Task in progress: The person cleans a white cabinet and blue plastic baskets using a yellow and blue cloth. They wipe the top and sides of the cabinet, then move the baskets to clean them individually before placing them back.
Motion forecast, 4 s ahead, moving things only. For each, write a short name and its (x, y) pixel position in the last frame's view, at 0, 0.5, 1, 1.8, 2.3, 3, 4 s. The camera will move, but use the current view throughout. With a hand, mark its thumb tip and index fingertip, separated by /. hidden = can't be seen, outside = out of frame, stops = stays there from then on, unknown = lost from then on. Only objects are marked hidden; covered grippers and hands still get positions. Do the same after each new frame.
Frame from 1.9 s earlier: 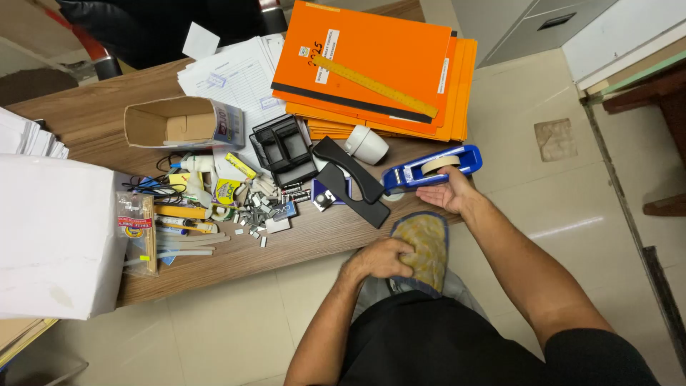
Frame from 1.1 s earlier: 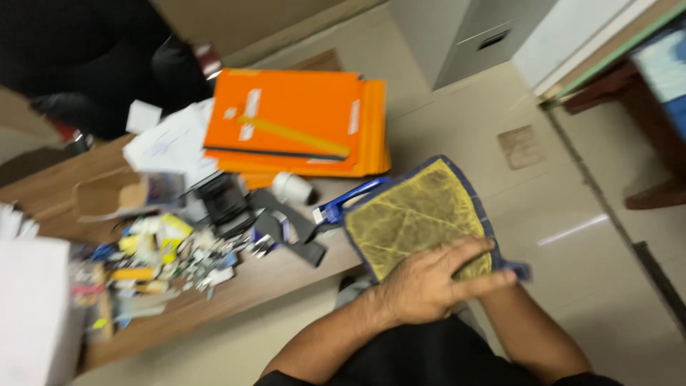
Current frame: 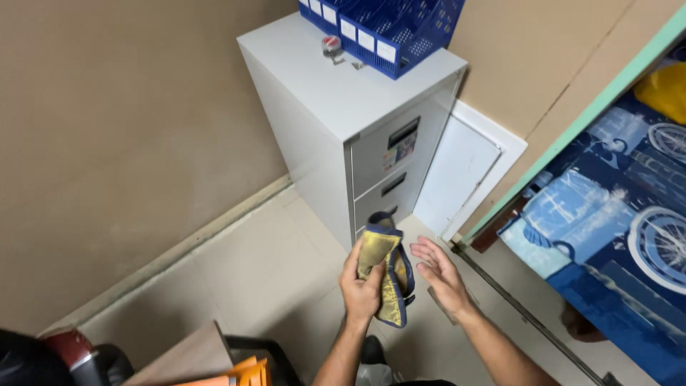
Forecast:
yellow cloth with blue trim: (385, 270) (410, 175) (434, 115) (416, 102) (418, 96) (434, 107) (292, 209)
blue plastic file baskets: (384, 24) (384, 24) (384, 24) outside outside outside (95, 259)
left hand: (378, 263)/(361, 237) (396, 168)/(394, 132) (315, 25)/(312, 18) (359, 14)/(359, 12) (359, 16)/(354, 13) (335, 7)/(329, 8) (85, 341)/(82, 349)
right hand: (419, 265)/(419, 239) (414, 162)/(407, 157) (432, 71)/(431, 69) (418, 59)/(431, 53) (421, 53)/(434, 44) (438, 64)/(441, 44) (230, 203)/(198, 201)

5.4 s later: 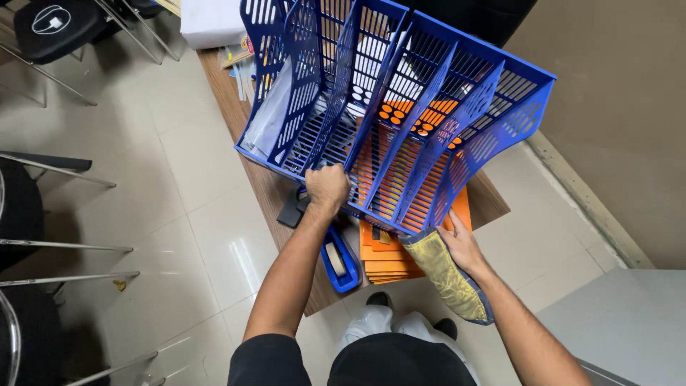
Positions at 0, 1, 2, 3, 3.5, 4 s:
yellow cloth with blue trim: (448, 276) (453, 278) (517, 245) outside outside (635, 318)
left hand: (342, 172)/(338, 178) (354, 170)/(337, 162) (518, 289)/(509, 230) outside outside (625, 286)/(631, 285)
right hand: (438, 228)/(448, 202) (446, 231)/(456, 207) (540, 247)/(567, 236) outside outside outside

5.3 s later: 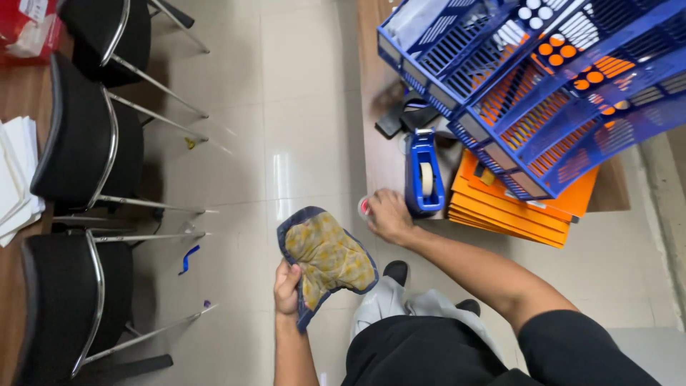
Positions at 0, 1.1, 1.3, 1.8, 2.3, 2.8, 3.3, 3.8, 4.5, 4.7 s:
yellow cloth with blue trim: (325, 258) (626, 267) outside outside outside outside outside outside outside outside
small clear jar with red label: (366, 207) (429, 224) hidden hidden hidden hidden hidden hidden hidden hidden
left hand: (293, 265)/(302, 245) (603, 229)/(588, 231) outside outside outside outside outside unknown
right hand: (368, 225)/(369, 208) (539, 338)/(560, 336) outside outside outside outside outside outside outside outside

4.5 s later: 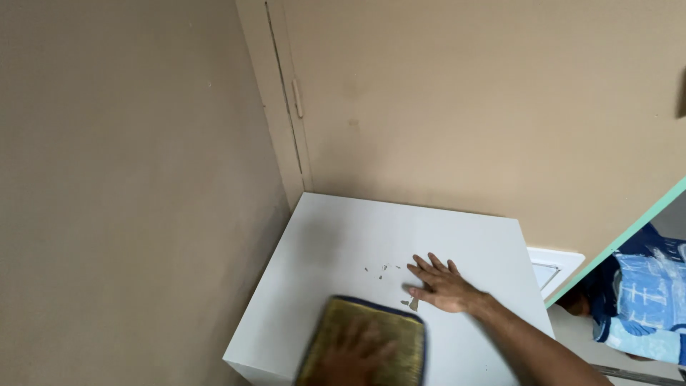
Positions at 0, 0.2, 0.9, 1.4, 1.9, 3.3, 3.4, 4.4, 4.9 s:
yellow cloth with blue trim: (362, 348) (307, 314) (381, 355) (391, 366) (326, 285) (313, 230) (314, 233) (451, 247) (375, 269)
left hand: (388, 370)/(391, 334) (342, 327)/(331, 289) (422, 375)/(397, 321) (434, 375)/(399, 325) (359, 286)/(333, 257) (336, 226)/(315, 210) (345, 232)/(326, 213) (485, 255)/(462, 226) (408, 263)/(374, 241)
right hand: (410, 286)/(411, 264) (414, 284)/(415, 261) (424, 282)/(420, 258) (423, 294)/(417, 263) (431, 298)/(429, 264) (427, 316)/(424, 281) (432, 310)/(425, 278) (520, 293)/(515, 260) (547, 283)/(537, 257)

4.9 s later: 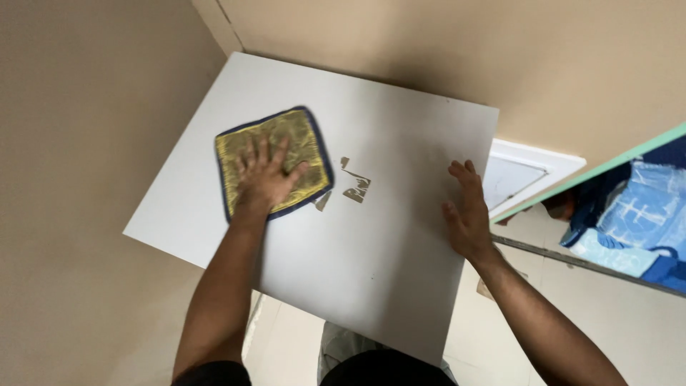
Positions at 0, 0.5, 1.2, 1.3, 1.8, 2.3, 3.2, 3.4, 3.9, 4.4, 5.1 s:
yellow cloth with blue trim: (273, 163) (447, 172) (331, 289) (285, 278) (194, 219) (254, 122) (193, 210) (173, 230) (275, 289) (269, 290) (369, 328)
left hand: (307, 161)/(281, 130) (465, 200)/(475, 165) (360, 328)/(359, 271) (323, 302)/(313, 252) (209, 208)/(182, 183) (263, 110)/(238, 94) (197, 190)/(180, 192) (163, 220)/(146, 222) (279, 287)/(255, 284) (286, 289)/(235, 296) (400, 301)/(370, 289)
right hand: (441, 201)/(450, 169) (440, 204)/(452, 182) (312, 235)/(307, 202) (300, 230)/(297, 200) (249, 224)/(248, 185) (253, 231)/(250, 190) (250, 225)/(250, 188) (254, 233)/(249, 198) (269, 244)/(252, 208) (268, 228)/(258, 206) (407, 180)/(377, 177)

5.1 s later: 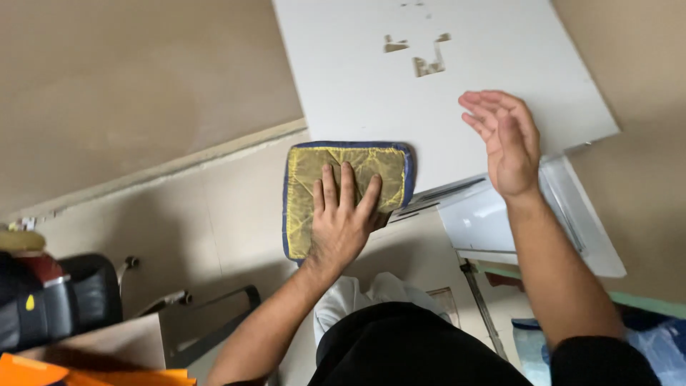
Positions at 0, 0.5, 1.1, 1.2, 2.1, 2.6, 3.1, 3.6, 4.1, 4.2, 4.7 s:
yellow cloth with blue trim: (345, 195) (523, 130) (456, 143) (416, 158) (354, 217) (427, 213) (507, 213) (296, 252) (329, 199) (318, 163) (327, 184)
left hand: (384, 208)/(377, 171) (548, 144)/(575, 114) (477, 162)/(503, 126) (441, 180)/(458, 139) (366, 211)/(326, 207) (435, 212)/(414, 201) (507, 209)/(503, 187) (283, 265)/(288, 241) (327, 198)/(318, 164) (325, 157)/(311, 130) (336, 174)/(321, 152)
right hand: (506, 114)/(485, 94) (587, 212)/(575, 189) (556, 178)/(553, 157) (532, 158)/(536, 132) (459, 146)/(476, 107) (469, 143)/(486, 105) (480, 140)/(489, 109) (438, 147)/(458, 111) (343, 145)/(341, 108) (339, 134)/(335, 100) (315, 120)/(316, 86)

